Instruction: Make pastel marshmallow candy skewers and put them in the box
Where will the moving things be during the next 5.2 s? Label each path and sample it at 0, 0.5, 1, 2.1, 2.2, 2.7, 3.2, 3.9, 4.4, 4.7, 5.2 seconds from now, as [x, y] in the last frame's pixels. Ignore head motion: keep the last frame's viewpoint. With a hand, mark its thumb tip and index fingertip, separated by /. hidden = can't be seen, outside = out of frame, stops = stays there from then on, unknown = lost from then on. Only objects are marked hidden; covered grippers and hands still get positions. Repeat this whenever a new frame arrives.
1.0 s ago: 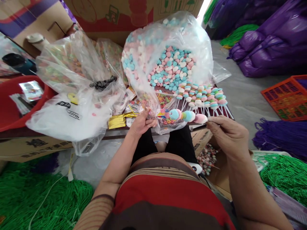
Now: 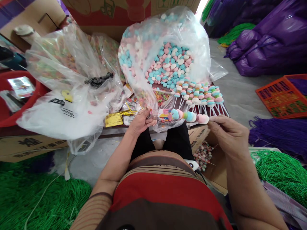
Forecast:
pastel marshmallow skewer with blue tip: [190, 117] [190, 118] [187, 118] [170, 116] [168, 114] [164, 107] [163, 114] [169, 97] [158, 100] [163, 100] [166, 100]
clear printed candy wrapper: [162, 116] [164, 116] [162, 116] [155, 103] [150, 96] [155, 94] [157, 105] [168, 92] [157, 98] [162, 98] [166, 98]
left hand: [152, 105]/[147, 116] [153, 106]/[149, 115] [154, 108]/[148, 116] [160, 90]/[163, 95] [164, 93]/[165, 97] [168, 108]/[173, 95] [165, 89]/[162, 94] [176, 121]/[173, 102] [179, 104]/[172, 111] [179, 111]/[177, 115] [180, 117]/[165, 125]
right hand: [206, 121]/[204, 121] [211, 122]/[207, 123] [206, 120]/[205, 121] [182, 125]/[180, 125] [178, 126]/[177, 128] [176, 124]/[170, 125] [174, 125]/[169, 128] [175, 124]/[167, 129] [172, 124]/[166, 124] [171, 124]/[170, 126] [171, 123]/[171, 115]

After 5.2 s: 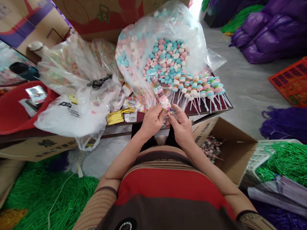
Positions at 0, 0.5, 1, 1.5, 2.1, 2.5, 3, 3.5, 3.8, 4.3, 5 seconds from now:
pastel marshmallow skewer with blue tip: [160, 95] [162, 98] [162, 101] [175, 115] [173, 114] [169, 115] [167, 114] [170, 113] [165, 112] [155, 101] [151, 101]
clear printed candy wrapper: [159, 92] [161, 95] [162, 98] [176, 113] [174, 113] [170, 114] [169, 112] [171, 111] [166, 109] [153, 99] [149, 100]
left hand: [173, 109]/[161, 118] [166, 104]/[169, 99] [169, 112]/[171, 113] [181, 130]/[177, 136] [178, 128]/[171, 136] [177, 125]/[171, 133] [174, 123]/[170, 131] [174, 124]/[171, 131] [170, 122]/[170, 127] [165, 110]/[175, 111] [167, 111]/[160, 122]
right hand: [167, 116]/[167, 108] [165, 119]/[163, 120] [162, 125]/[164, 130] [174, 109]/[178, 98] [174, 108]/[178, 100] [170, 109]/[173, 103] [179, 101]/[173, 99] [174, 97]/[173, 103] [184, 100]/[181, 90] [161, 119]/[160, 123] [167, 119]/[165, 114]

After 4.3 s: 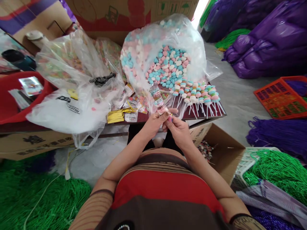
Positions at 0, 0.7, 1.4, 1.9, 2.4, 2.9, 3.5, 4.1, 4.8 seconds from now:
pastel marshmallow skewer with blue tip: [159, 102] [155, 102] [157, 102] [164, 108] [171, 111] [151, 104] [102, 97] [123, 97] [106, 97]
clear printed candy wrapper: [158, 100] [153, 101] [156, 100] [164, 107] [172, 110] [151, 103] [101, 96] [123, 95] [105, 95]
left hand: [170, 111]/[177, 113] [170, 112]/[162, 123] [166, 105]/[168, 102] [172, 120]/[171, 126] [165, 119]/[164, 120] [151, 114]/[149, 118] [109, 103]/[113, 109] [124, 103]/[128, 110] [111, 101]/[116, 109]
right hand: [164, 119]/[162, 124] [169, 121]/[167, 116] [168, 120]/[163, 117] [181, 115]/[175, 108] [163, 108]/[164, 108] [145, 103]/[148, 103] [132, 104]/[133, 104] [137, 101]/[138, 103] [139, 102]/[137, 102]

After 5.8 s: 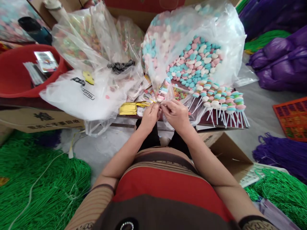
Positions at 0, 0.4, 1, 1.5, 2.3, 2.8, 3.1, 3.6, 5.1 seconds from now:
pastel marshmallow skewer with blue tip: [163, 91] [166, 93] [175, 95] [170, 94] [166, 125] [175, 112] [188, 151] [223, 159] hidden
clear printed candy wrapper: [164, 90] [166, 92] [176, 93] [170, 93] [166, 126] [174, 111] [187, 153] [221, 158] hidden
gold twist tie: [159, 104] [160, 105] [168, 109] [166, 107] [170, 111] [181, 123] hidden hidden hidden
right hand: [162, 104]/[159, 107] [160, 104]/[164, 111] [169, 109]/[170, 115] [170, 108]/[167, 111] [175, 107]/[172, 109] [181, 120]/[181, 122] [196, 138]/[195, 141] [234, 150]/[234, 152] [192, 130]/[187, 128]

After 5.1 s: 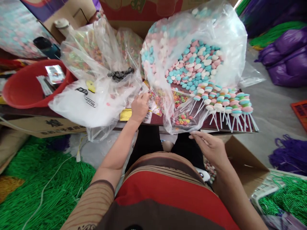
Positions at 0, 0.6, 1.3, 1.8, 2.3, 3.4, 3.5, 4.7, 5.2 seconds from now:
clear printed candy wrapper: [151, 100] [170, 98] [179, 107] [179, 116] [186, 119] [193, 118] [193, 118] [182, 109] [182, 112]
pastel marshmallow skewer with pink tip: [245, 103] [245, 103] [245, 103] [245, 103] [245, 103] [245, 103] [245, 103] [263, 101] [216, 120]
left hand: [148, 97]/[149, 98] [165, 102]/[163, 95] [175, 108]/[163, 117] [175, 111]/[171, 114] [184, 114]/[176, 123] [192, 117]/[185, 121] [192, 118]/[184, 121] [177, 109]/[175, 107] [175, 110]/[175, 109]
right hand: [193, 135]/[188, 133] [174, 97]/[176, 101] [188, 101]/[188, 103] [189, 114]/[187, 110] [197, 116]/[193, 125] [206, 111]/[204, 127] [205, 111]/[204, 127] [264, 118]/[259, 119] [234, 127]/[231, 126]

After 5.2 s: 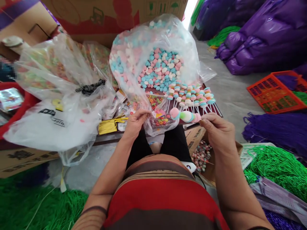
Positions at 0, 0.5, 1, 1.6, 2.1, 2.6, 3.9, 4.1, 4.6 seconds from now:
clear printed candy wrapper: [156, 115] [158, 118] [159, 118] [159, 118] [159, 118] [163, 118] [153, 119] [153, 120] [156, 123]
pastel marshmallow skewer with pink tip: [185, 116] [180, 117] [184, 117] [181, 114] [180, 115] [193, 111] [181, 117] [180, 117] [176, 119]
left hand: [149, 114]/[150, 113] [150, 116]/[153, 116] [150, 116]/[153, 116] [152, 116]/[153, 116] [152, 117]/[154, 117] [155, 117]/[156, 117] [143, 117]/[143, 116] [143, 119]/[144, 118] [147, 118]/[148, 119]
right hand: [199, 119]/[197, 119] [199, 117]/[198, 118] [197, 120]/[198, 119] [198, 117]/[199, 117] [199, 117]/[200, 118] [178, 118]/[177, 116] unknown

